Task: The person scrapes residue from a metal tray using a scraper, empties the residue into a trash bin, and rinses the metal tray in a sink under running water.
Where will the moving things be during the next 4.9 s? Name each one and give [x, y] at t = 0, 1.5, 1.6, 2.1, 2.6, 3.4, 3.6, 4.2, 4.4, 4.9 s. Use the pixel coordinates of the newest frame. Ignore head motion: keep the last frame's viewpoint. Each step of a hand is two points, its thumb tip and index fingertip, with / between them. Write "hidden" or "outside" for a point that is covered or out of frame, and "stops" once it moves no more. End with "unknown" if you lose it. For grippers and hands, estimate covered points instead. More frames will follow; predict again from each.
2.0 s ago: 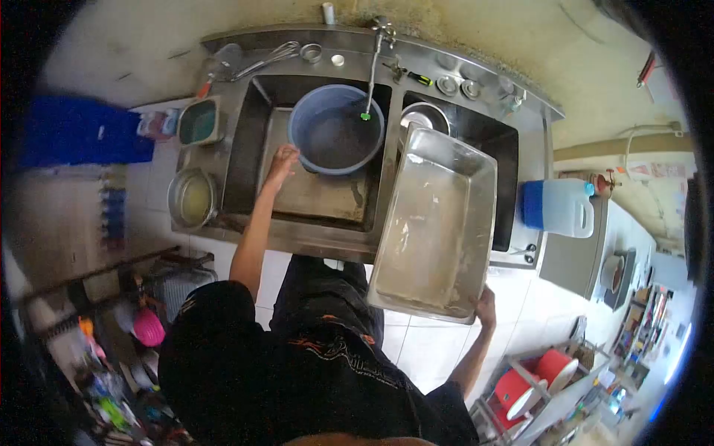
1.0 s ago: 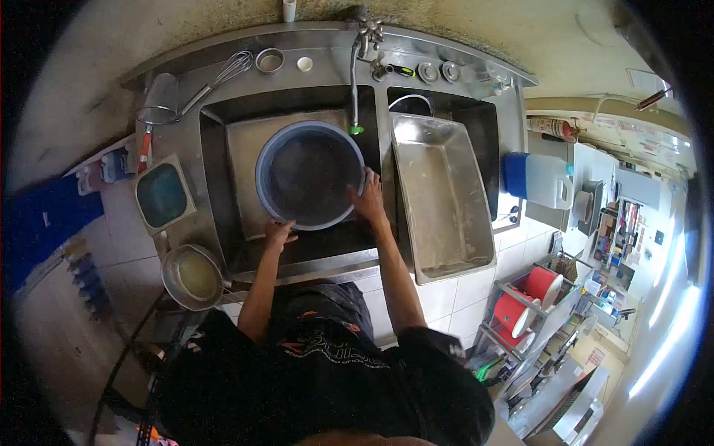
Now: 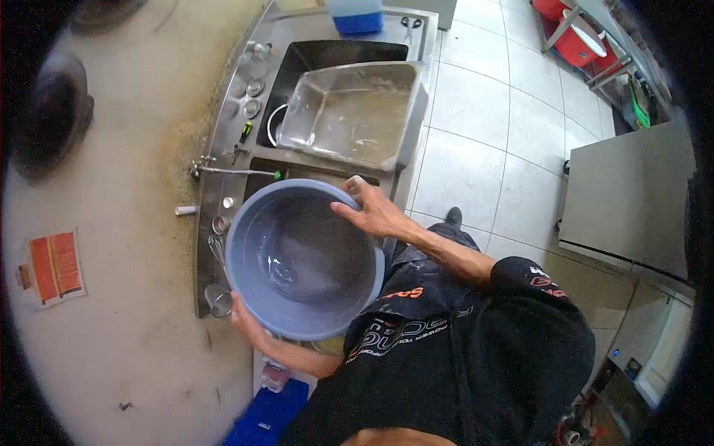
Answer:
large rectangular steel tray: [353, 115] [353, 115] [353, 115] [353, 115] [345, 119] [285, 259] [281, 255] [307, 220] [307, 214] [312, 213]
round blue plastic basin: [305, 259] [436, 196] [435, 195] [434, 201] [434, 201] hidden hidden hidden hidden hidden
left hand: [235, 292]/[245, 289] [415, 200]/[409, 201] [415, 201]/[406, 202] [405, 186]/[401, 193] [340, 174]/[319, 170] [282, 314]/[267, 303] [277, 313]/[267, 303] [302, 278]/[296, 274] [311, 267]/[305, 265] [251, 228]/[240, 232]
right hand: [339, 207]/[350, 192] [456, 182]/[462, 188] [454, 183]/[461, 188] [466, 90]/[461, 90] [427, 96]/[425, 88] [255, 187]/[254, 174] [251, 185]/[253, 173] [257, 187]/[261, 180] [253, 187]/[258, 179] [196, 163]/[207, 166]

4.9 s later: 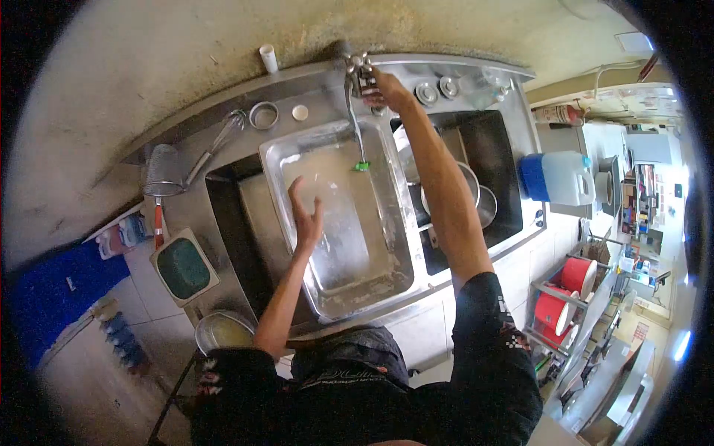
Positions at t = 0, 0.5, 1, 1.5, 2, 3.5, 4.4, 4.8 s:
flexible faucet with green nozzle: [354, 123] [354, 123] [354, 123] [366, 130] [373, 136] [346, 147] [320, 138] [316, 126]
left hand: [316, 199]/[299, 183] [340, 221]/[338, 213] [364, 181]/[369, 174] [373, 161]/[377, 163] [388, 160]/[385, 164] [349, 174]/[342, 174] [312, 171]/[306, 166] [283, 188]/[266, 167]
right hand: [371, 65]/[362, 78] [366, 80]/[370, 67] [393, 169]/[378, 173] [367, 205]/[367, 205] [396, 231]/[394, 214] [337, 318]/[341, 302] [315, 200]/[322, 194] [291, 152]/[294, 150]

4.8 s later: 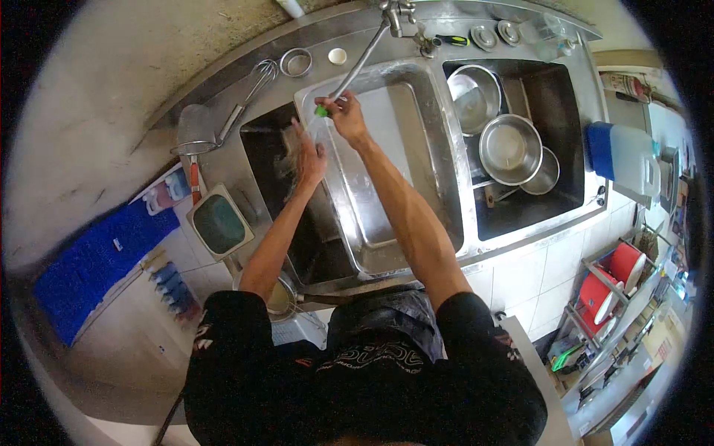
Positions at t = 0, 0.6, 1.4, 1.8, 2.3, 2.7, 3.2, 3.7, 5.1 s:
flexible faucet with green nozzle: [355, 70] [362, 60] [382, 70] stops
left hand: [321, 138]/[300, 117] [311, 120]/[297, 96] [348, 113]/[349, 82] [333, 191]/[318, 173] [361, 224]/[348, 213] [311, 149]/[310, 145] [324, 154]/[307, 142] stops
right hand: [327, 99]/[332, 96] [329, 77]/[337, 73] [394, 122]/[401, 112] [352, 148]/[359, 130] [375, 142]/[382, 128] [328, 185]/[331, 163] [387, 195]/[390, 176] [435, 162]/[435, 140] [339, 221]/[348, 202]

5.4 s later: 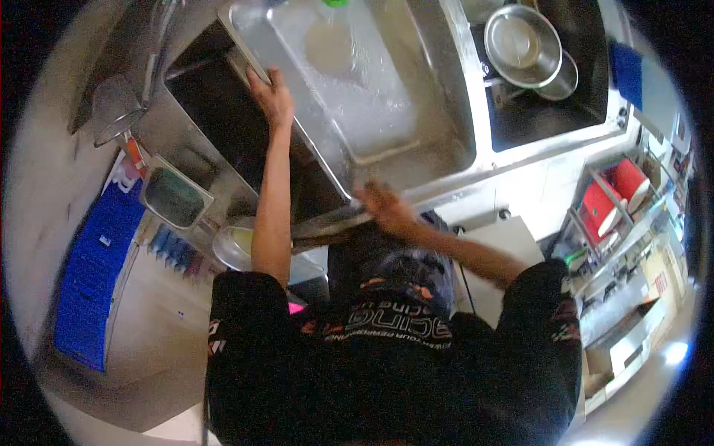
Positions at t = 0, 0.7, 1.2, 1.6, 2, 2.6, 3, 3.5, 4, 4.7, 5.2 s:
flexible faucet with green nozzle: [335, 2] [335, 2] [335, 2] [335, 2] [335, 2] [335, 2] [335, 2] [335, 2] [335, 2] [335, 2] outside
left hand: [276, 63]/[251, 62] [274, 69]/[256, 63] [276, 68]/[254, 63] [272, 69]/[250, 62] [276, 76]/[249, 72] [331, 203]/[325, 187] [330, 211]/[324, 192] [330, 208]/[324, 190] [329, 202]/[321, 184] [332, 204]/[328, 188] [336, 182]/[330, 174]
right hand: [366, 203]/[365, 178] [372, 187]/[375, 161] [327, 119]/[327, 94] [434, 141]/[429, 121] [380, 39]/[376, 16] [327, 38]/[337, 7] outside outside [311, 37]/[321, 14] outside outside

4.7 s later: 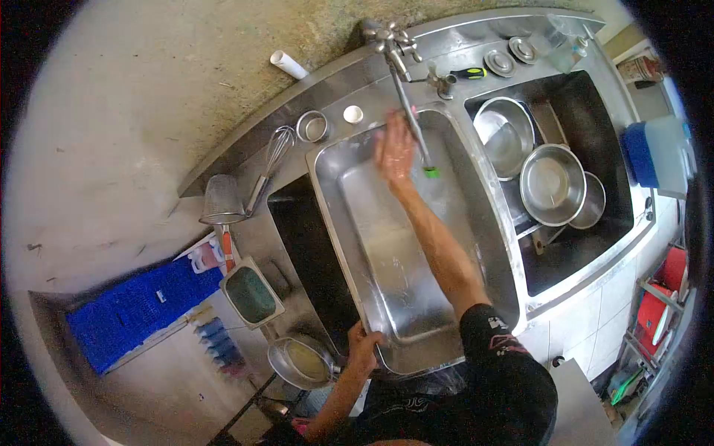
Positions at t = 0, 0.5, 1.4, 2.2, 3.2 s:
large rectangular steel tray: [413, 240] [414, 237] [387, 258] [372, 290] [388, 281]
flexible faucet with green nozzle: [409, 120] [394, 120] [366, 115] [369, 139] [389, 119]
left hand: [381, 335]/[380, 323] [389, 321]/[385, 314] [364, 354]/[365, 342] [351, 375]/[352, 358] [365, 345]/[365, 336]
right hand: [381, 135]/[390, 114] [393, 148]/[401, 141] [352, 128]/[362, 122] [359, 147]/[367, 140] [383, 143]/[391, 136]

